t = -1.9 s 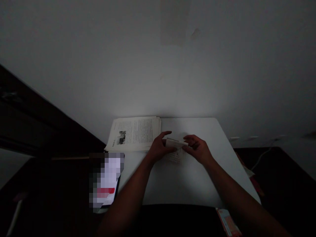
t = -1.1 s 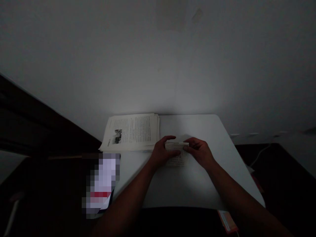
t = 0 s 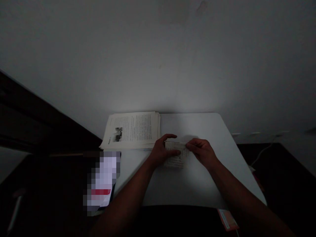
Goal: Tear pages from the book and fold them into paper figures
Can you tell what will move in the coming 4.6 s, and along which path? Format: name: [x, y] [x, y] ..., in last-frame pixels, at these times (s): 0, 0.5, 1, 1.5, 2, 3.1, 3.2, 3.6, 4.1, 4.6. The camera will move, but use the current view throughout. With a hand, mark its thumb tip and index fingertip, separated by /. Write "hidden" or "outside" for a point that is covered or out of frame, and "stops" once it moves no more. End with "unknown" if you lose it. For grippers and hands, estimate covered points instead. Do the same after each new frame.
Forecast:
folded printed book page: [175, 154] [176, 154] [179, 148] [180, 149] [181, 166] [180, 152] [180, 152] [183, 160] [182, 159] [179, 154]
left hand: [181, 154]/[176, 138] [180, 153]/[176, 138] [178, 146]/[175, 141] [175, 141]/[174, 142] [182, 155]/[182, 153] [179, 154]/[175, 137] [174, 151]/[172, 135] [172, 165]/[175, 164] [174, 166]/[174, 164] [169, 162]/[172, 160]
right hand: [187, 146]/[187, 148] [188, 144]/[186, 146] [193, 140]/[192, 144] [195, 139]/[192, 144] [185, 151]/[182, 147] [189, 145]/[188, 140] [189, 144]/[187, 138] [183, 147]/[180, 141] [195, 170]/[189, 165] [192, 161]/[189, 161]

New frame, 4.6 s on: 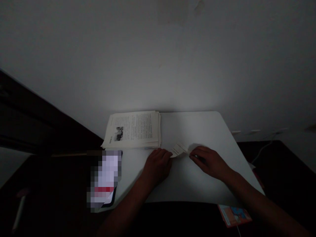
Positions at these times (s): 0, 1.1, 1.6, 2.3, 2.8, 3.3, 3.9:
left hand: [170, 160]/[172, 157] [171, 153]/[168, 156] [169, 154]/[167, 156] [168, 155]/[167, 157] [169, 155]/[167, 157] [173, 155]/[167, 156] [178, 156]/[165, 154]
right hand: [192, 158]/[189, 158] [187, 151]/[191, 155] [187, 151]/[191, 155] [184, 152]/[183, 149] [181, 155]/[182, 150] stops

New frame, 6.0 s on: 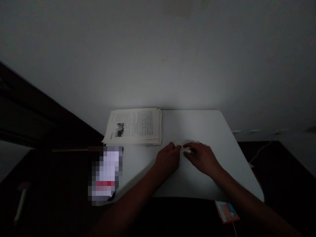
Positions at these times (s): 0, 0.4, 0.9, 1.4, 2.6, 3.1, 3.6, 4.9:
folded printed book page: [183, 149] [183, 150] [184, 150] [184, 149] [189, 141] [188, 143] [190, 145] [188, 155]
left hand: [178, 153]/[181, 148] [177, 153]/[181, 148] [178, 153]/[181, 148] [184, 156]/[182, 149] [188, 143]/[186, 149] [187, 145]/[185, 151] [188, 148]/[187, 152] [190, 150]/[182, 155]
right hand: [186, 152]/[184, 147] [188, 153]/[186, 147] [193, 154]/[189, 149] [195, 152]/[191, 149] [189, 139]/[191, 136] [188, 140]/[190, 134] [190, 140]/[192, 138] [190, 140]/[194, 135]

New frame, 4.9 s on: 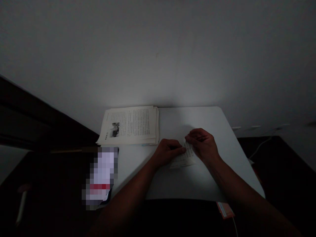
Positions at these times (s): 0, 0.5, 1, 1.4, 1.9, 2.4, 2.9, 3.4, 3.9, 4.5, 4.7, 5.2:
folded printed book page: [185, 155] [179, 141] [180, 142] [179, 142] [179, 141] [181, 140] [180, 140] [179, 137] stops
left hand: [187, 150]/[178, 156] [177, 139]/[174, 147] [178, 143]/[178, 144] [178, 142]/[176, 145] [178, 142]/[177, 145] [179, 140]/[179, 146] [179, 140]/[178, 146] [177, 138]/[177, 143] [177, 140]/[178, 143] [176, 140]/[174, 146] [178, 140]/[176, 144] [178, 140]/[181, 140]
right hand: [187, 140]/[191, 134] [184, 142]/[181, 140] [185, 143]/[181, 141] [185, 143]/[181, 141] [182, 143]/[179, 140] [185, 141]/[181, 140] [185, 141]/[181, 139] [185, 141]/[183, 136] [187, 142]/[185, 140] [187, 139]/[187, 135] stops

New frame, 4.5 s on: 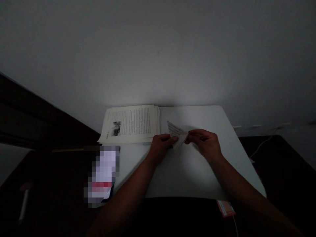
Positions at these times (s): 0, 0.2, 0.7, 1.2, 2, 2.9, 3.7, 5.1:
folded printed book page: [177, 134] [178, 134] [179, 136] [180, 135] [179, 135] [177, 142] [176, 144] [171, 145]
left hand: [178, 139]/[176, 145] [179, 138]/[177, 142] [179, 138]/[182, 139] [177, 136]/[182, 138] [177, 136]/[179, 142] [174, 135]/[177, 138] [176, 136]/[177, 136] [163, 127]/[165, 138]
right hand: [189, 137]/[188, 133] [188, 138]/[189, 133] [187, 136]/[188, 134] [187, 136]/[188, 136] [187, 138]/[191, 135] [187, 142]/[194, 139] [186, 144]/[195, 141] [179, 148]/[188, 150]

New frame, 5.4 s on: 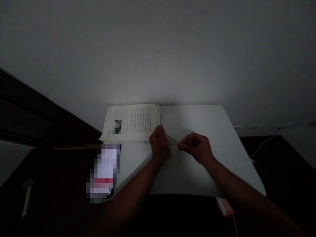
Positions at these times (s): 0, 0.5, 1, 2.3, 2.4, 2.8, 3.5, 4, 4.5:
folded printed book page: [172, 144] [171, 144] [172, 143] [174, 136] [173, 137] [174, 134] [179, 133] stops
left hand: [161, 126]/[165, 135] [162, 125]/[163, 137] [162, 124]/[166, 135] [166, 123]/[169, 140] [165, 124]/[171, 140] [162, 124]/[168, 136] [175, 132]/[175, 137] stops
right hand: [180, 146]/[192, 148] [180, 146]/[192, 148] [181, 146]/[195, 147] [182, 139]/[194, 141] [181, 140]/[193, 141] [185, 136]/[197, 140] [188, 134]/[196, 136] stops

